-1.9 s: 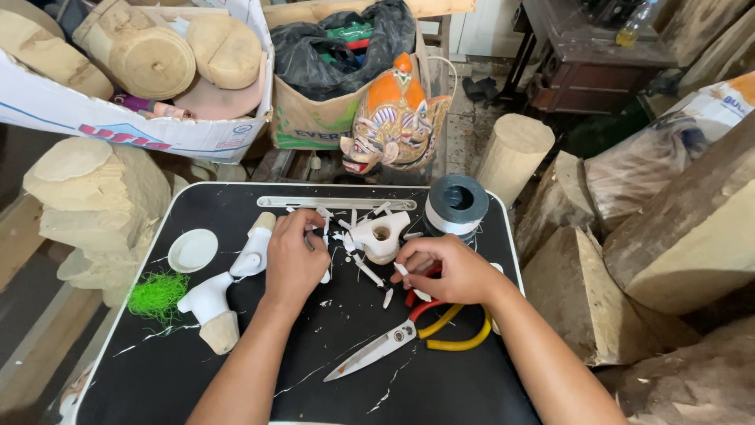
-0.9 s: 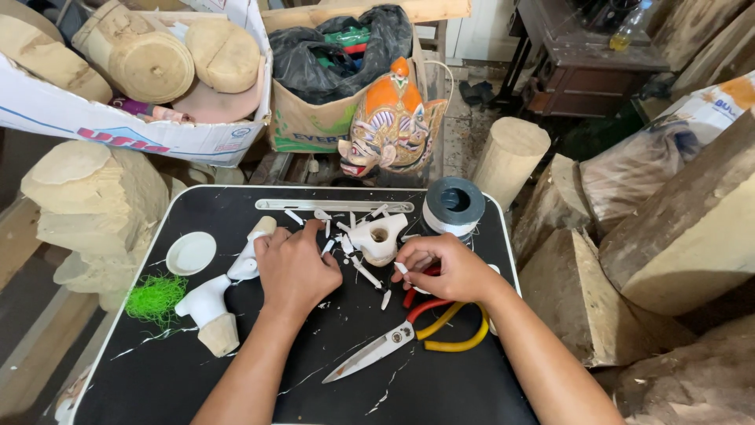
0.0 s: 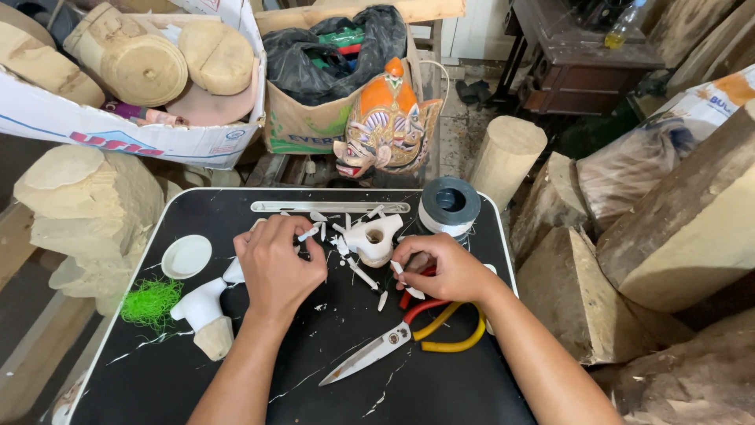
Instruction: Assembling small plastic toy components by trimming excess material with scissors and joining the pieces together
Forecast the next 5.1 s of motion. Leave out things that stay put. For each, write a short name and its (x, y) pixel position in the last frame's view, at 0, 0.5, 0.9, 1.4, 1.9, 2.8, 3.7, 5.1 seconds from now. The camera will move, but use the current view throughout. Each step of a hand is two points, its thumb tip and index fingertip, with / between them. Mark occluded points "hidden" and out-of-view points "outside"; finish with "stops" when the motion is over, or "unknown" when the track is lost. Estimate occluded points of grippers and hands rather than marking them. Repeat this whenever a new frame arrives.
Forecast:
small white jointed puppet arm: hidden hidden hidden hidden hidden hidden (309, 235) (285, 215)
left hand: (310, 244)/(310, 233) (300, 233)/(302, 230) (301, 228)/(306, 228) (336, 246)/(337, 236) (351, 252)/(349, 249) (378, 267)/(373, 259) (315, 250)/(308, 225) (298, 226)/(290, 228)

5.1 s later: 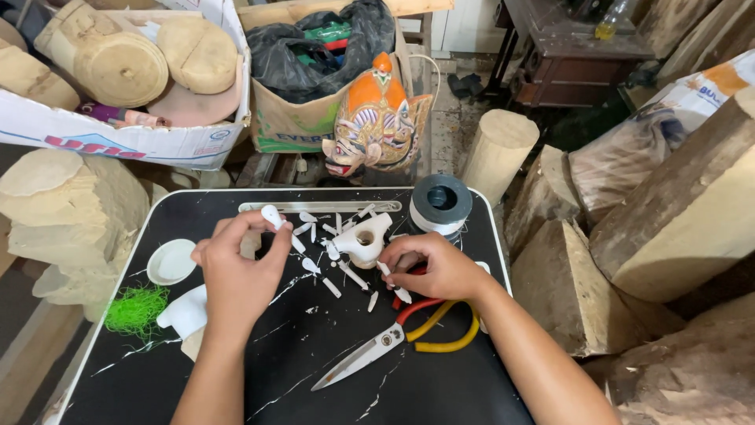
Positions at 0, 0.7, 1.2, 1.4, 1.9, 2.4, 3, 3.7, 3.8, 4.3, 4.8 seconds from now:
small white jointed puppet arm: (272, 218) (367, 245) (363, 246) (363, 245) (357, 244) (362, 244) (364, 238) (362, 239) (363, 239) (289, 230) (298, 270)
left hand: (287, 229)/(278, 232) (375, 252)/(359, 230) (380, 249)/(358, 231) (376, 249)/(357, 229) (375, 248)/(353, 232) (374, 256)/(341, 228) (371, 252)/(356, 220) (372, 254)/(357, 221) (372, 255)/(357, 221) (292, 240)/(289, 212) (311, 285)/(312, 263)

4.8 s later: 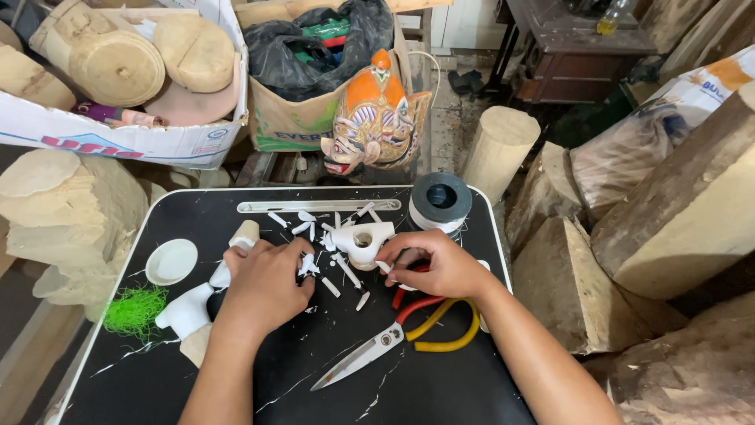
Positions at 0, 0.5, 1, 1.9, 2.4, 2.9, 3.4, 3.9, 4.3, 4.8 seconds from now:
small white jointed puppet arm: (292, 272) (302, 316) stops
small white jointed puppet arm: (303, 221) (303, 221) (307, 225) (360, 231) (364, 237) (281, 233) (290, 312) stops
left hand: (309, 283)/(310, 261) (293, 225)/(301, 204) (292, 228)/(308, 221) (328, 218)/(342, 219) (335, 225)/(353, 230) (269, 224)/(274, 224) (319, 238)/(328, 227) (315, 247)/(342, 240) (321, 243)/(341, 233) (328, 240)/(341, 228)

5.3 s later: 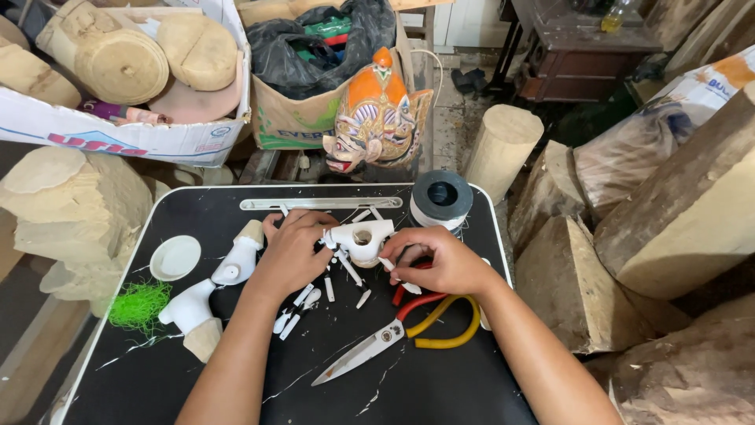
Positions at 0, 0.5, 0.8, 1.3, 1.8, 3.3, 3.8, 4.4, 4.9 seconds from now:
white puppet arm with black joint: hidden (324, 237) (335, 205) (323, 198) (335, 237) (355, 253) (358, 255) (357, 255) (358, 266)
left hand: (330, 240)/(339, 236) (331, 237)/(338, 235) (324, 221)/(321, 209) (311, 213)/(308, 204) (328, 239)/(319, 221) (340, 251)/(335, 226) (346, 257)/(336, 229) (346, 258)/(339, 234) (348, 272)/(348, 256)
right hand: (394, 276)/(382, 260) (394, 275)/(382, 260) (394, 275)/(382, 260) (394, 274)/(382, 259) (392, 274)/(381, 256) (396, 276)/(377, 264) (390, 279)/(377, 271) (393, 271)/(376, 267) (380, 274)/(382, 278)

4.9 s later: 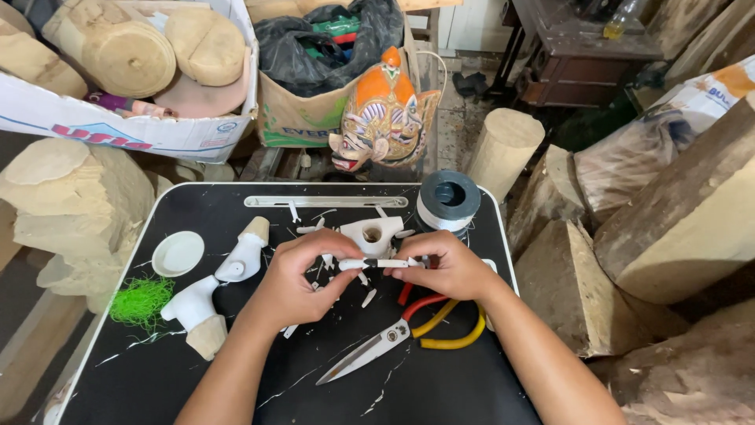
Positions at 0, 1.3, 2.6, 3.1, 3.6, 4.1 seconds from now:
small white jointed puppet arm: (407, 262) (401, 280) hidden hidden hidden (422, 257)
white puppet arm with black joint: (368, 263) (335, 292) (373, 306) (371, 300) (353, 275) (357, 265)
left hand: (358, 269)/(358, 253) (345, 298)/(354, 293) (370, 297)/(373, 294) (370, 291)/(377, 287) (356, 268)/(364, 266) (375, 260)/(386, 247)
right hand: (389, 272)/(391, 276) (396, 286)/(389, 282) (393, 273)/(388, 272) (385, 281)/(383, 278) (384, 264)/(381, 261) (393, 259)/(390, 251)

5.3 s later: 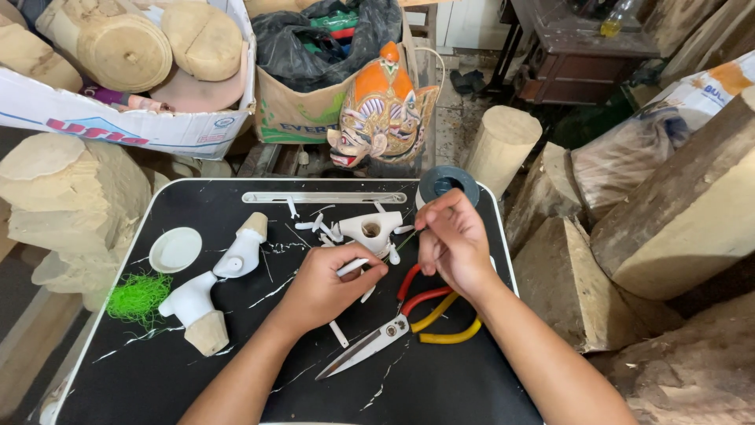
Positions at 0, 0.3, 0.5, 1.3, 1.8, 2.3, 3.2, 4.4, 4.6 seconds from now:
white puppet arm with black joint: (353, 267) (343, 261) (341, 260) (342, 261) (338, 258) stops
thin green string: (406, 241) (407, 237) (402, 242) (384, 256) (388, 251) (378, 257) stops
left hand: (388, 272)/(389, 270) (379, 261)/(381, 261) (375, 259)/(378, 259) (377, 262)/(378, 261) (370, 258)/(372, 255) (375, 262)/(377, 260) (368, 255)/(371, 248) stops
right hand: (430, 214)/(431, 210) (446, 209)/(450, 205) (431, 227)/(438, 213) (389, 252)/(391, 252) (401, 244)/(405, 248) (379, 259)/(381, 258) (388, 249)/(392, 252) (382, 256)/(386, 255) (381, 257)/(385, 256)

